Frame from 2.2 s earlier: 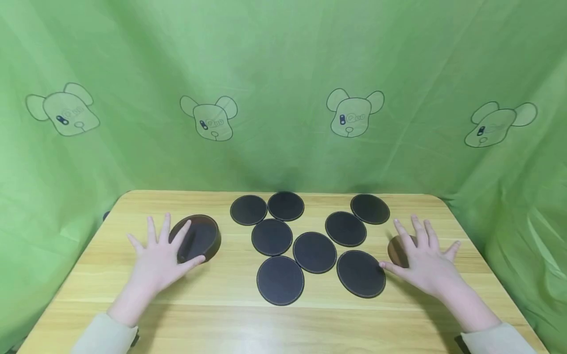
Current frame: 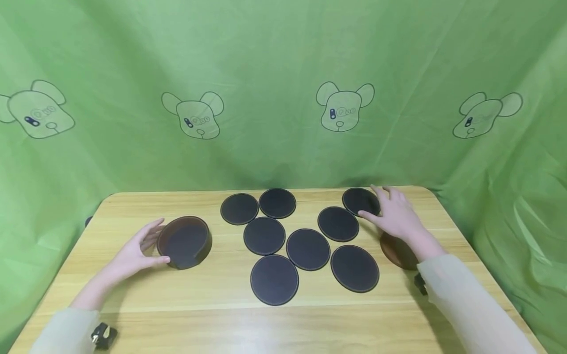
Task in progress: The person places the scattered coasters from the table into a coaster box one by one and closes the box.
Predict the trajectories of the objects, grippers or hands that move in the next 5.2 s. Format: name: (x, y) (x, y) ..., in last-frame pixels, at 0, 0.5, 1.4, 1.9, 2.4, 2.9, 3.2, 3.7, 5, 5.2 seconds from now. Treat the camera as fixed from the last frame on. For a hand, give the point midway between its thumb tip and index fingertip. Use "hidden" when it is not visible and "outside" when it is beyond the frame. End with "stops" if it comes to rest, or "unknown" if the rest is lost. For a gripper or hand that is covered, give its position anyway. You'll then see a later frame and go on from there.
round brown coaster box: (184, 242) (184, 242) (185, 242) (185, 242) (186, 242) (187, 241) (187, 241) (193, 241) (199, 240) (198, 240)
round black coaster: (361, 203) (361, 203) (360, 201) (361, 202) (362, 202) (363, 202) (364, 201) (352, 196) (253, 211) (236, 215)
left hand: (183, 237) (185, 241) (185, 241) (185, 241) (186, 239) (186, 239) (187, 239) (193, 238) stops
right hand: (378, 198) (373, 192) (367, 195) (368, 197) (370, 199) (372, 199) (373, 197) (360, 193) (263, 208) (247, 214)

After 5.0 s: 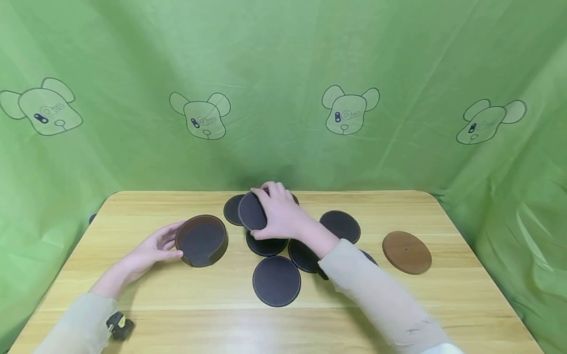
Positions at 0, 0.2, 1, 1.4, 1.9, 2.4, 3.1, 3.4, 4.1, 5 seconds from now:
round black coaster: (257, 211) (240, 215) (202, 231) (197, 237) (198, 239) stops
right hand: (267, 209) (251, 215) (214, 230) (208, 238) (208, 240) (208, 240) (213, 223) (226, 212) (244, 207) (251, 208)

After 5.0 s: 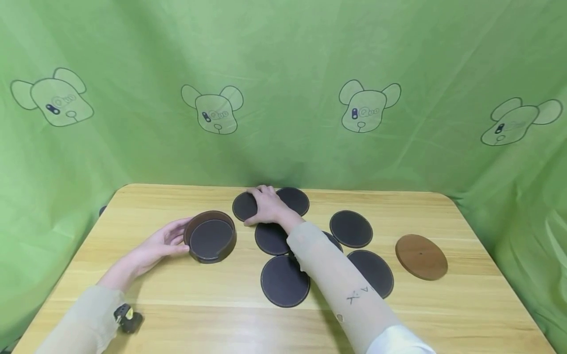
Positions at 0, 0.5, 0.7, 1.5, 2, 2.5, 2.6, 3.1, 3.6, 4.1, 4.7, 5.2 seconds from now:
round black coaster: (251, 206) (251, 207) (252, 206) (252, 204) (249, 199) (235, 205) (232, 207) (221, 216) (209, 229) (207, 235) stops
right hand: (260, 205) (260, 205) (260, 204) (260, 202) (259, 198) (246, 203) (243, 205) (232, 215) (221, 227) (217, 234) stops

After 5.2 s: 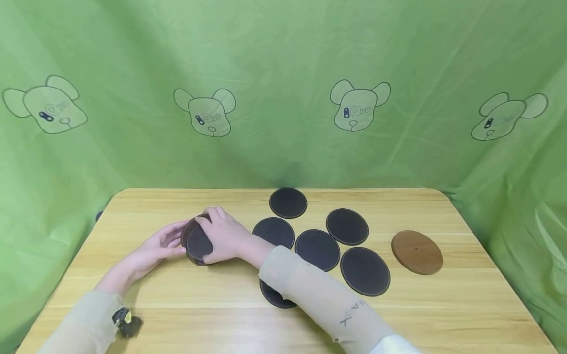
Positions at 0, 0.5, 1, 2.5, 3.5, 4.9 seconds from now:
right hand: (216, 235) (222, 219) (243, 204) (293, 195) stops

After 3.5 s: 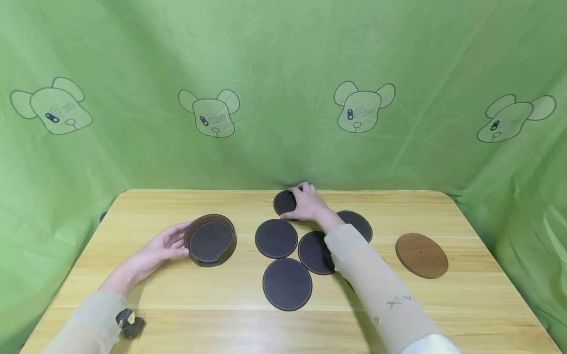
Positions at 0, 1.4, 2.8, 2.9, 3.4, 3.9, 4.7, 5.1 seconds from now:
round black coaster: (291, 205) (289, 204) (249, 209) (244, 210) (227, 223) (215, 235) (209, 239) (209, 240)
right hand: (298, 202) (296, 200) (257, 207) (253, 209) (236, 222) (224, 233) (217, 240) (216, 239)

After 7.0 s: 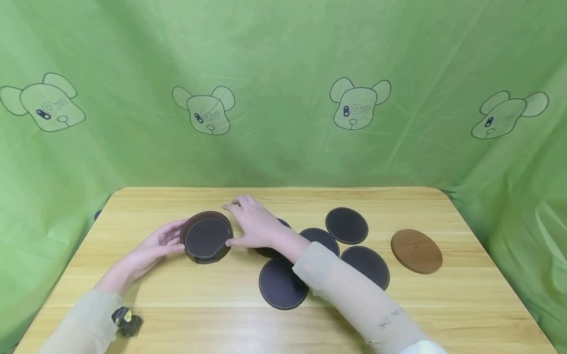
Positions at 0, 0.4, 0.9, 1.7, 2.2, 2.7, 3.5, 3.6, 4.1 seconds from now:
round black coaster: (272, 238) (272, 238) (272, 238) (274, 235) (274, 235) (273, 235) (258, 222) (254, 221) (238, 217)
right hand: (239, 223) (254, 224) (267, 231) (279, 233) (280, 233) (280, 233) (266, 220) (263, 220) (247, 218)

